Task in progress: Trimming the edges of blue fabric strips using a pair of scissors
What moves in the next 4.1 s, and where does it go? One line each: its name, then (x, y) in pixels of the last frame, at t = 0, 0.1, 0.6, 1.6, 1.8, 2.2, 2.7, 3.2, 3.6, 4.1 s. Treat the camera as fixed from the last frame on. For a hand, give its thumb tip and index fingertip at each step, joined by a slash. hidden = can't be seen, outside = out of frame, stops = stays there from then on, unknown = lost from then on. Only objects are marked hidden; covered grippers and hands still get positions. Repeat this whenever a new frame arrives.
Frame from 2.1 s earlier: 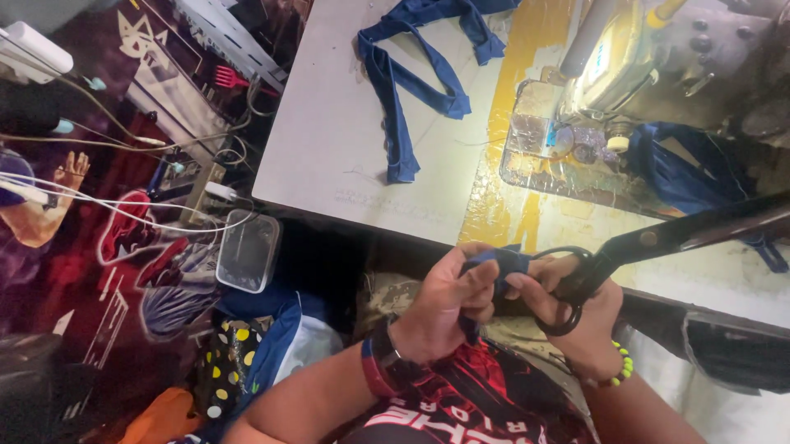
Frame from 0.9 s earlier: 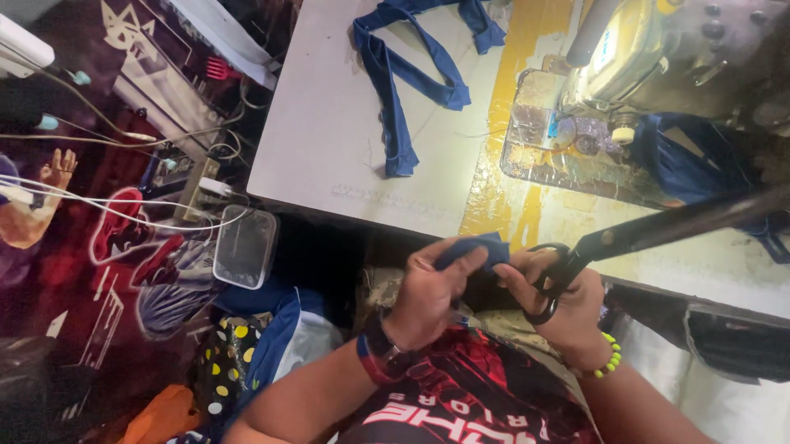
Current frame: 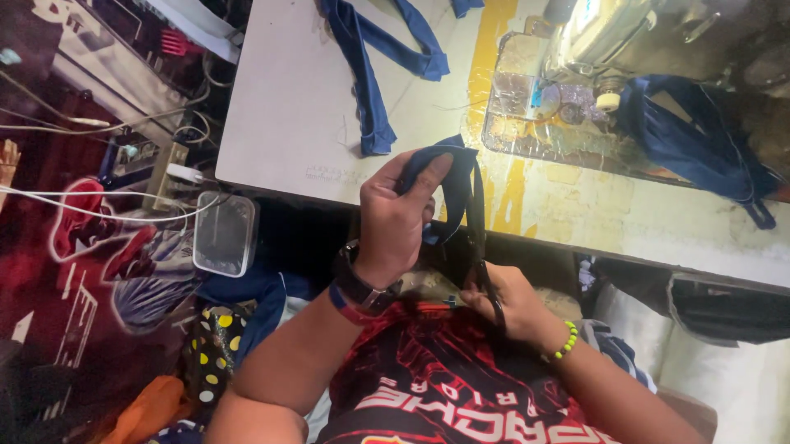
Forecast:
large black scissors: (479, 241) (479, 241) (478, 241) (487, 238) (491, 242) (486, 242) (487, 237) (489, 238) (497, 248) (496, 248)
blue fabric strip loop: (451, 173) (449, 174) (451, 175) (453, 178) (445, 176) (465, 170) (469, 172) (471, 172) (456, 175) (461, 186)
left hand: (450, 159)/(444, 156) (450, 160)/(444, 156) (449, 162)/(445, 157) (449, 161)/(448, 154) (445, 151)/(444, 147) (455, 144)/(453, 140) (464, 149)/(463, 143) (462, 149)/(463, 143) (474, 155)/(470, 153) (469, 165)/(472, 161)
right hand: (463, 296)/(471, 295) (463, 293)/(473, 294) (464, 282)/(480, 293) (472, 294)/(488, 301) (477, 309)/(490, 308) (467, 295)/(481, 299) (467, 280)/(480, 285) (471, 274)/(482, 292) (486, 310)/(498, 311) (486, 302)/(503, 308)

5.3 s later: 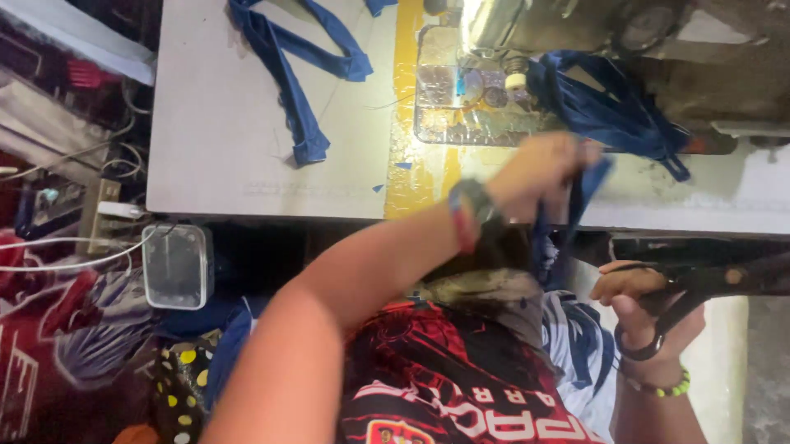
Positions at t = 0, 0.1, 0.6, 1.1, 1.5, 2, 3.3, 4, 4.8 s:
large black scissors: (728, 280) (731, 284) (493, 278) (425, 291) (414, 306) (430, 298) (456, 278) (385, 241) (410, 245)
blue fabric strip loop: (580, 197) (605, 134) (592, 110) stops
left hand: (557, 178)/(581, 157) (586, 95)/(556, 75) (443, 322)/(458, 289) (422, 303)/(430, 289) (409, 322)/(421, 305) (423, 305)/(435, 287) (322, 228)/(315, 204) (291, 179)/(289, 182) (333, 191)/(349, 192)
right hand: (616, 296)/(607, 302) (621, 305)/(608, 310) (490, 335)/(472, 301) (426, 376)/(420, 352) (420, 389)/(417, 367) (429, 377)/(410, 341) (444, 353)/(456, 343) (423, 289)/(433, 318) (471, 264)/(471, 313)

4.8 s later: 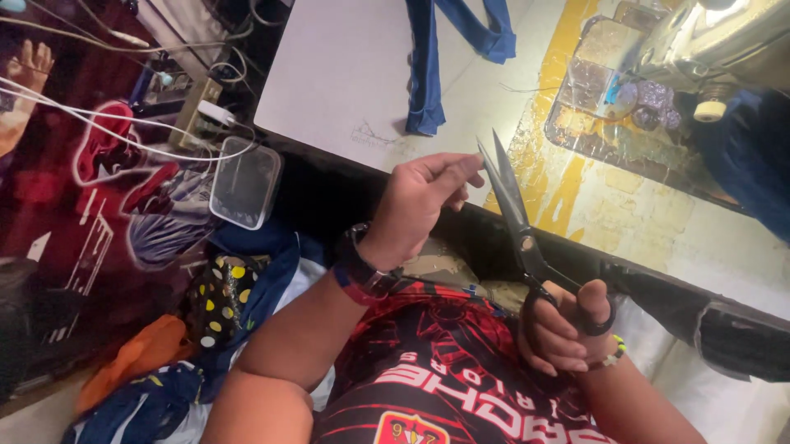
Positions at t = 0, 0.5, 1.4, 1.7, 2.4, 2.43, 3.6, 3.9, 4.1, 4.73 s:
large black scissors: (526, 243) (539, 239) (468, 222) (469, 230) (478, 227) (478, 225) (552, 226) stops
blue fabric strip loop: (423, 64) (423, 64) (423, 64) (425, 76) (433, 80) (433, 79) (431, 125) (425, 126) (426, 126) (421, 92)
left hand: (475, 163)/(484, 169) (480, 216)/(456, 233) (404, 150)/(400, 154) (409, 151)/(410, 161) (409, 157)/(410, 166) (408, 157)/(410, 166) (412, 148)/(403, 135) (402, 152)/(396, 132) (403, 149)/(399, 131) (405, 97)/(394, 90)
right hand: (598, 285)/(571, 333) (605, 285)/(576, 331) (483, 270)/(492, 298) (494, 289)/(497, 313) (486, 291)/(503, 305) (487, 292)/(505, 305) (530, 269)/(536, 308) (531, 270)/(537, 304) (530, 271)/(536, 305) (531, 274)/(553, 314)

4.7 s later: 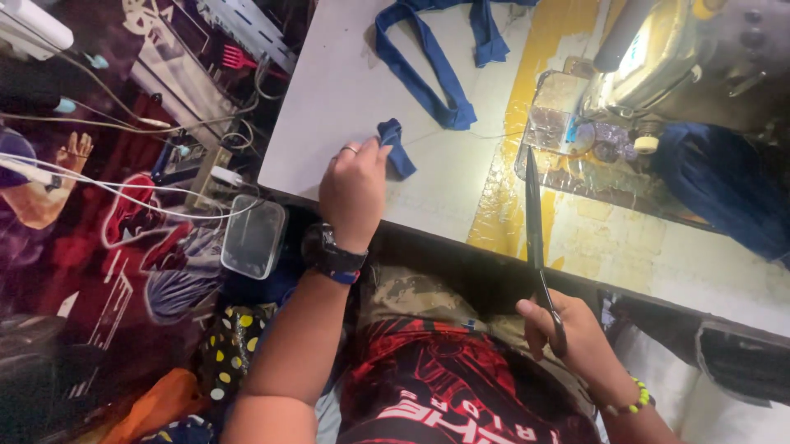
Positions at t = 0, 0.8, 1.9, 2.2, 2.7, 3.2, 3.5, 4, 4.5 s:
large black scissors: (536, 257) (477, 260) (439, 246) (436, 246) (435, 251) (598, 224) (660, 231) (628, 235) (647, 246)
blue fabric strip loop: (395, 148) (369, 158) (372, 161) (373, 161) (371, 162) (487, 286) (492, 276) (492, 271) (497, 268)
left hand: (387, 151)/(378, 146) (378, 178)/(366, 169) (397, 185)/(391, 182) (397, 185)/(391, 182) (395, 188)/(389, 187) (484, 300)/(488, 279) (488, 291)/(470, 277) (523, 280)/(511, 271) (514, 259)/(510, 256)
right hand: (516, 303)/(542, 341) (466, 304)/(495, 318) (435, 293)/(454, 312) (433, 295)/(451, 315) (428, 295)/(452, 320) (500, 300)/(536, 300) (525, 292)/(563, 302) (520, 283)/(552, 294) (522, 272)/(549, 290)

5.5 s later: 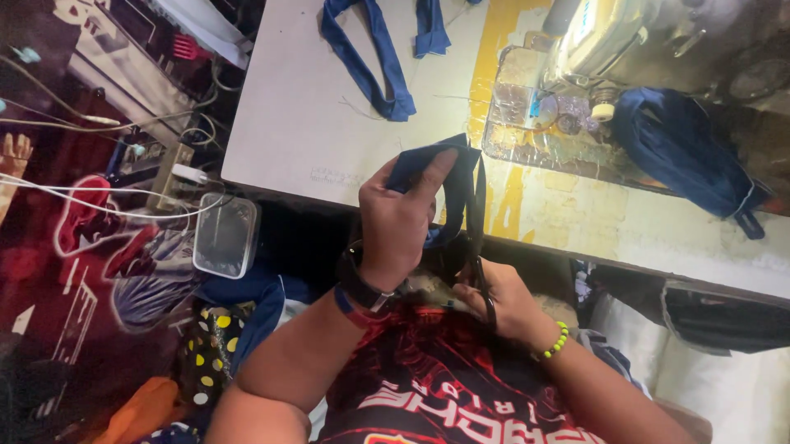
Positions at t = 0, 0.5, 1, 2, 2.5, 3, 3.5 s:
large black scissors: (476, 241) (475, 238) (481, 241) (481, 244) (485, 245) (535, 256) outside
blue fabric strip loop: (447, 173) (445, 175) (438, 168) (456, 163) (460, 166) (458, 168) (673, 173)
left hand: (456, 158)/(445, 169) (457, 150)/(448, 156) (452, 147)/(442, 151) (467, 163)/(464, 158) (469, 162)/(467, 161) (481, 158)/(475, 163) (679, 163)/(651, 147)
right hand: (456, 288)/(464, 287) (456, 279)/(469, 289) (462, 289)/(477, 299) (466, 290)/(482, 299) (469, 286)/(490, 301) (498, 304)/(509, 312) (701, 329)/(689, 355)

